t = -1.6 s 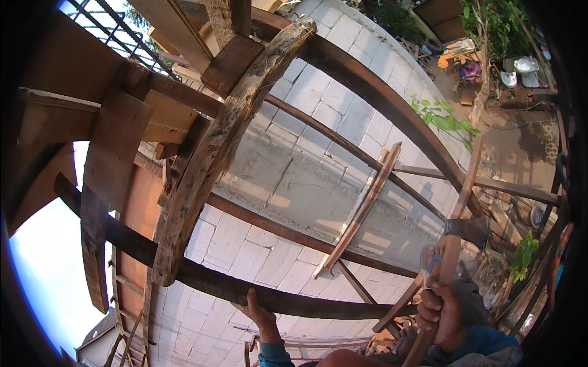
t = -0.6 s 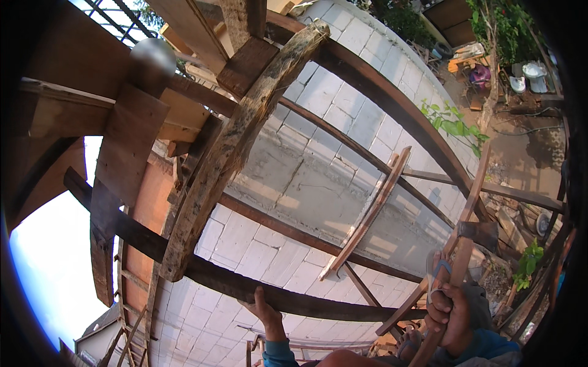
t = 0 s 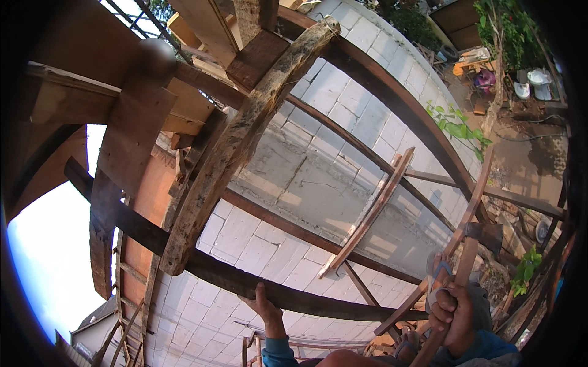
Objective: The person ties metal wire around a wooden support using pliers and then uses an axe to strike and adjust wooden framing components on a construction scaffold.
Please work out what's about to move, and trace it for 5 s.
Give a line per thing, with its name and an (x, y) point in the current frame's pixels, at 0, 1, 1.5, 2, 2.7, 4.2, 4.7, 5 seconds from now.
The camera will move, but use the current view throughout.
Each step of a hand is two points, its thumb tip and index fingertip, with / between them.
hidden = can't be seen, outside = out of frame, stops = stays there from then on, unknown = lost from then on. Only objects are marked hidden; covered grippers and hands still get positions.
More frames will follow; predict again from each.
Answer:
wooden-handled axe: (462, 273) (465, 273) (465, 273) (467, 271) (460, 276) (428, 293) (417, 294) (413, 294)
left hand: (261, 285)/(241, 281) (262, 285)/(241, 281) (263, 286)/(243, 282) (261, 286)/(242, 282) (266, 284)/(245, 281) (270, 279)/(248, 278) stops
right hand: (452, 284)/(449, 287) (456, 281)/(453, 284) (455, 282)/(453, 285) (459, 280)/(455, 284) (453, 284)/(444, 285) (419, 288)/(420, 292) (409, 292)/(407, 295) (405, 295)/(404, 296)

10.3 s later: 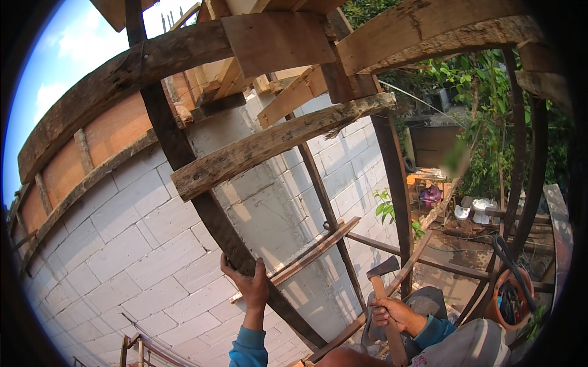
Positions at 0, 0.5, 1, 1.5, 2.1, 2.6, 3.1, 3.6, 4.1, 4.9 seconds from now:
wooden-handled axe: (382, 300) (383, 299) (384, 299) (384, 298) (384, 299) (385, 299) (387, 298) (388, 297) (389, 297) (395, 290)
left hand: (260, 262)/(228, 251) (259, 262)/(228, 252) (260, 261)/(227, 252) (257, 261)/(226, 253) (257, 262)/(226, 252) (257, 262)/(226, 252) (256, 262)/(225, 253) (255, 263)/(225, 254) (250, 265)/(222, 257) (241, 266)/(210, 260)
right hand: (375, 302)/(371, 305) (376, 302)/(372, 305) (376, 302)/(372, 305) (376, 302)/(372, 305) (376, 302)/(373, 305) (376, 301)/(373, 304) (378, 301)/(377, 305) (379, 301)/(378, 304) (381, 302)/(378, 303) (389, 302)/(383, 299)

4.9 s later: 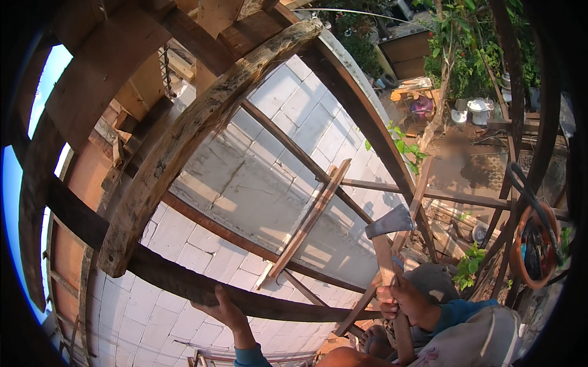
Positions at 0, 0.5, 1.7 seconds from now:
wooden-handled axe: (389, 273) (392, 270) (395, 261)
left hand: (217, 287)/(192, 289) (218, 287)/(192, 287) (106, 279)/(85, 279)
right hand: (382, 290)/(376, 285) (383, 288)/(378, 282) (393, 281)/(386, 276)

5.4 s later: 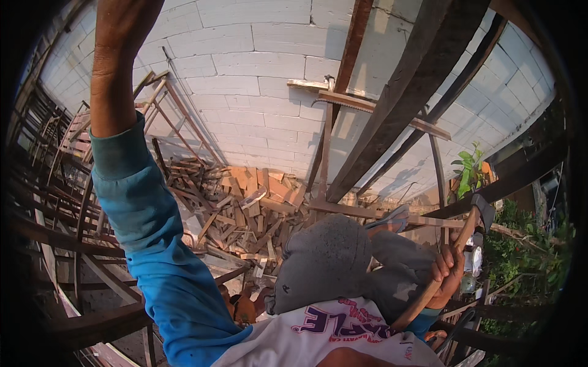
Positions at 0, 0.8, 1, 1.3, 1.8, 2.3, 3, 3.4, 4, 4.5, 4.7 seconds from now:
wooden-handled axe: (452, 257) (481, 265) (480, 267) (481, 270) (482, 268) (481, 274) (478, 280) (478, 277) stops
left hand: outside (266, 274)/(258, 271) (266, 282)/(260, 278) (257, 270)/(246, 265) (242, 257)/(230, 249) (235, 254)/(223, 248) (224, 246)/(214, 236) (238, 250)/(227, 243) (245, 246)/(233, 242) (253, 253)/(240, 247) (251, 252)/(238, 245)
right hand: (461, 250)/(457, 237) (493, 239)/(485, 224) (493, 239)/(490, 235) (495, 239)/(488, 224) (496, 240)/(493, 233) (495, 245)/(492, 238) (493, 250)/(491, 248) (494, 249)/(489, 234) (495, 247)/(492, 239) stops

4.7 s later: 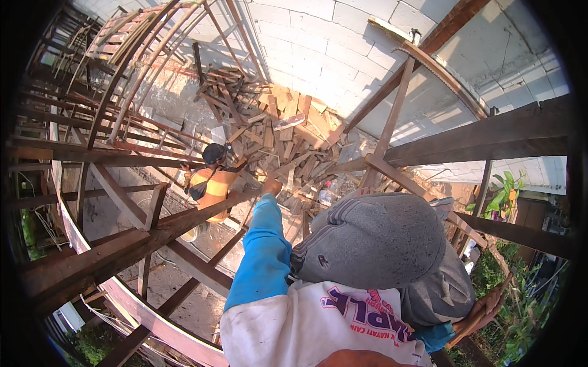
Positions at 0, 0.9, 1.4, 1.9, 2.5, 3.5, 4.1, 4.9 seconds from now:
left hand: (279, 182)/(267, 170) (275, 175)/(261, 162) (277, 175)/(263, 167) (277, 181)/(268, 173) (278, 177)/(264, 165) (279, 181)/(268, 171) (279, 185)/(267, 173) (275, 192)/(264, 185)

